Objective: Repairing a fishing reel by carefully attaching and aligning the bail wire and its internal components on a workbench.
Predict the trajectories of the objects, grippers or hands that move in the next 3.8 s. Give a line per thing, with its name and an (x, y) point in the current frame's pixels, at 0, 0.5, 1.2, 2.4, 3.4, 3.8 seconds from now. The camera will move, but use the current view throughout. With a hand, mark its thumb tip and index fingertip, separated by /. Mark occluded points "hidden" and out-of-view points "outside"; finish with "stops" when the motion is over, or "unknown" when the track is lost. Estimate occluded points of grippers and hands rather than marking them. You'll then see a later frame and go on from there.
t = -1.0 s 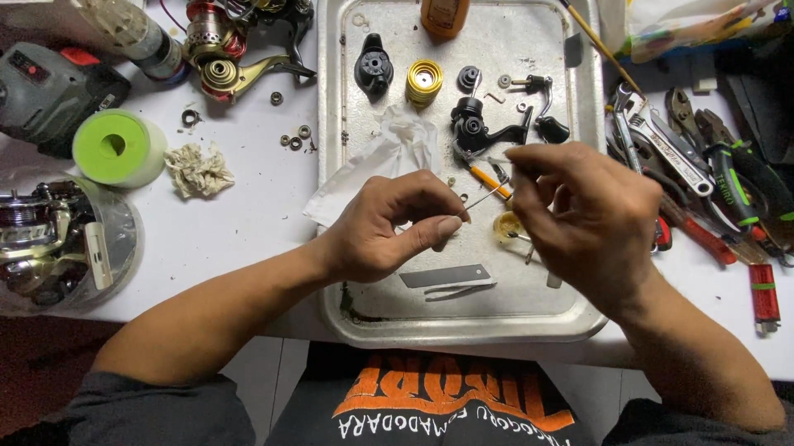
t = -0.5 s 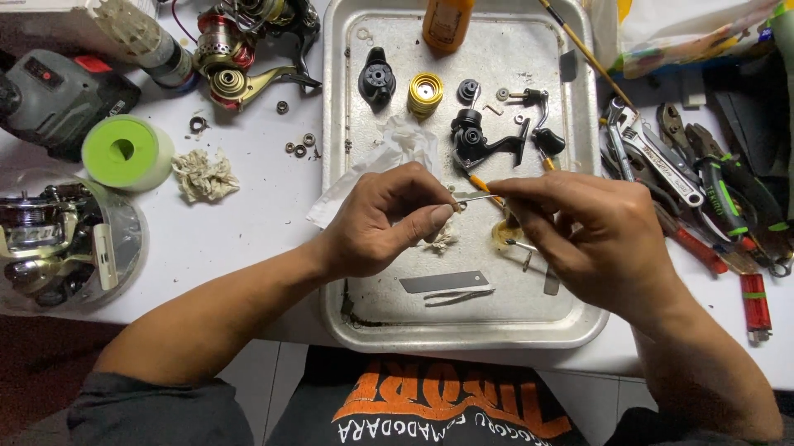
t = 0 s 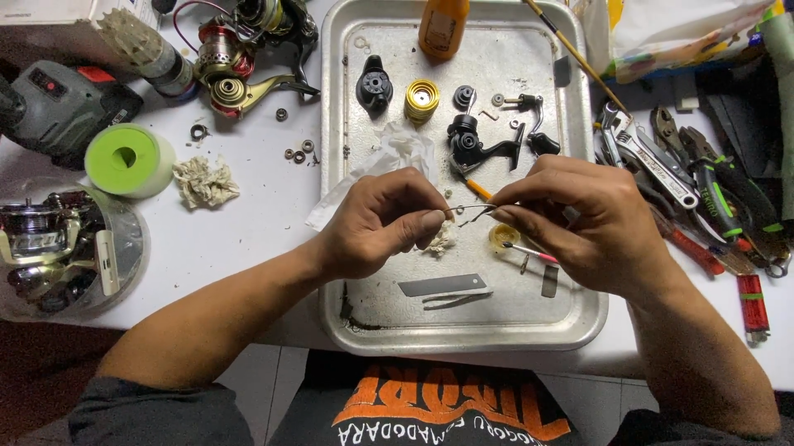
thin metal reel shaft: (469, 207) (468, 225) (470, 219) (467, 240) (465, 224) (466, 231)
small sandpaper strip: (478, 214) (478, 215) (477, 216) (467, 252) (476, 234) hidden
left hand: (440, 221)/(443, 219) (454, 236)/(455, 237) (451, 228)/(456, 227) (445, 232)/(451, 244) (432, 220)/(445, 229) (439, 228)/(451, 238)
right hand: (496, 214)/(494, 206) (483, 227)/(480, 220) (487, 216)/(493, 206) (480, 252)/(475, 242) (490, 233)/(489, 221) (474, 237)/(478, 228)

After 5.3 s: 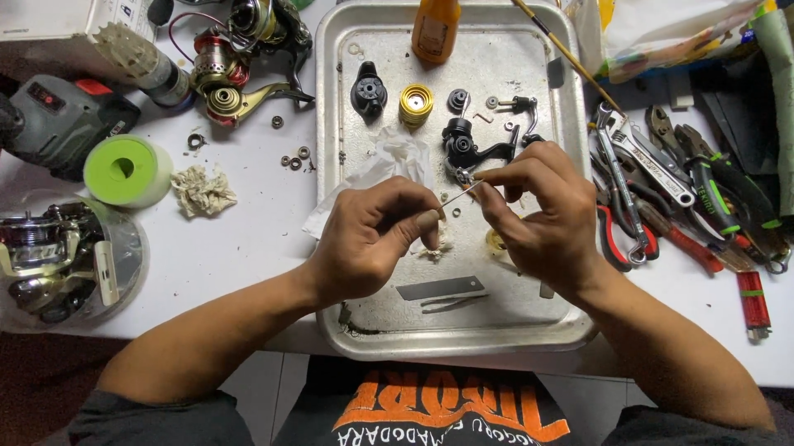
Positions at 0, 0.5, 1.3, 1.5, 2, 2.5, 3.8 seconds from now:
thin metal reel shaft: (457, 197) (459, 225) (467, 218) (466, 224) (459, 230) (439, 165) (455, 186)
small sandpaper strip: (471, 188) (454, 198) (479, 183) (463, 189) (469, 228) (517, 163) (454, 262)
small crumpled stained tissue wad: (432, 249) (432, 249) (432, 249) (432, 249) (432, 249) (432, 249) (487, 210)
left hand: (437, 218)/(439, 218) (447, 239)/(451, 238) (444, 240)/(447, 240) (447, 243)/(448, 243) (430, 232)/(443, 238) (417, 188)/(421, 186) (431, 206)/(434, 205)
right hand: (479, 180)/(485, 185) (470, 220)/(468, 208) (488, 188)/(488, 178) (485, 212)/(481, 197) (482, 227)/(481, 219) (532, 169)/(529, 162) (487, 219)/(488, 195)

